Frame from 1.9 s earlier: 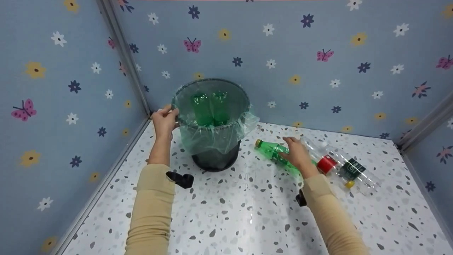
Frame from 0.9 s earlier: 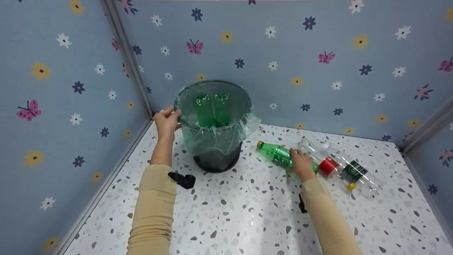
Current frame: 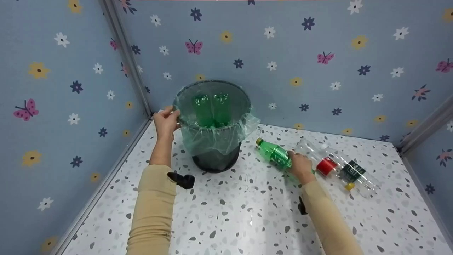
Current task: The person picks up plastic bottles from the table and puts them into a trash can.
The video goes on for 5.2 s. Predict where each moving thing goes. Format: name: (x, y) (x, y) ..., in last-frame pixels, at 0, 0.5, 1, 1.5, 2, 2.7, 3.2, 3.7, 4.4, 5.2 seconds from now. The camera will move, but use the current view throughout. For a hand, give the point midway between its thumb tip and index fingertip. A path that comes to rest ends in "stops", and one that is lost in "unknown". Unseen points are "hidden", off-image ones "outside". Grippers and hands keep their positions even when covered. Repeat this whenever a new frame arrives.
green bottle with yellow cap: (284, 158) (285, 154) (286, 151) (287, 145) (282, 135) (259, 113) (234, 101) (212, 87) (193, 98) (208, 114)
right hand: (282, 157) (283, 153) (283, 149) (284, 142) (279, 133) (253, 111) (231, 99) (212, 89) (199, 98) (219, 103)

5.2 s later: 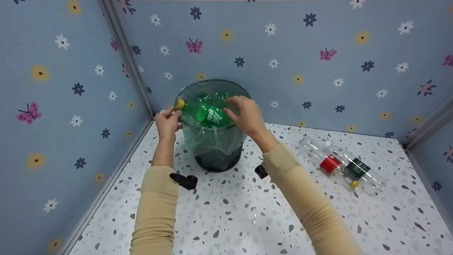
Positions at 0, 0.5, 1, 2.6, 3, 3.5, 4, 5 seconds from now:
clear bottle with red label: (327, 161) (327, 161) (327, 161) (325, 161) (325, 162) (325, 162) (322, 163) (313, 148)
right hand: (220, 103) (243, 112) (266, 126) (321, 157) (325, 162) (325, 161) (323, 163) (316, 150)

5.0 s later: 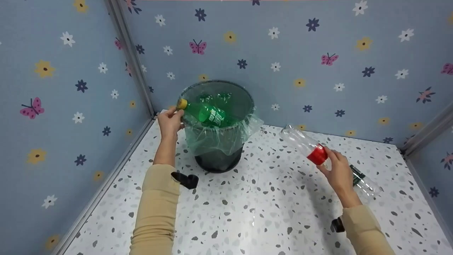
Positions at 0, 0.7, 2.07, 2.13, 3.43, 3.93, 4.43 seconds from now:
clear bottle with red label: (314, 151) (302, 125) (259, 103) (258, 103) (232, 112) stops
right hand: (315, 153) (308, 128) (266, 97) (265, 97) (247, 96) (269, 109) (295, 127)

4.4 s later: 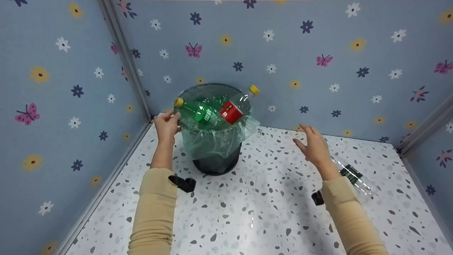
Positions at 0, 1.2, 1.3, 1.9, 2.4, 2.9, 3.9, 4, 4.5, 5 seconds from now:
clear bottle with dark green label: (349, 174) (345, 171) (345, 172) (345, 175) (344, 175) (336, 178) (312, 172) (310, 171) (299, 166) (282, 151)
right hand: (292, 129) (339, 165) (341, 168) (346, 176) (345, 178) (337, 180) (313, 175) (311, 174) (301, 169) (286, 155)

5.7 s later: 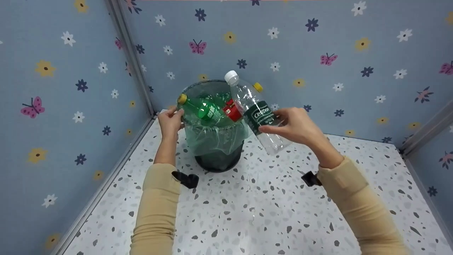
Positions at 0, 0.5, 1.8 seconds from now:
clear bottle with dark green label: (257, 113) (234, 94) (215, 93)
right hand: (258, 120) (233, 105) (210, 99)

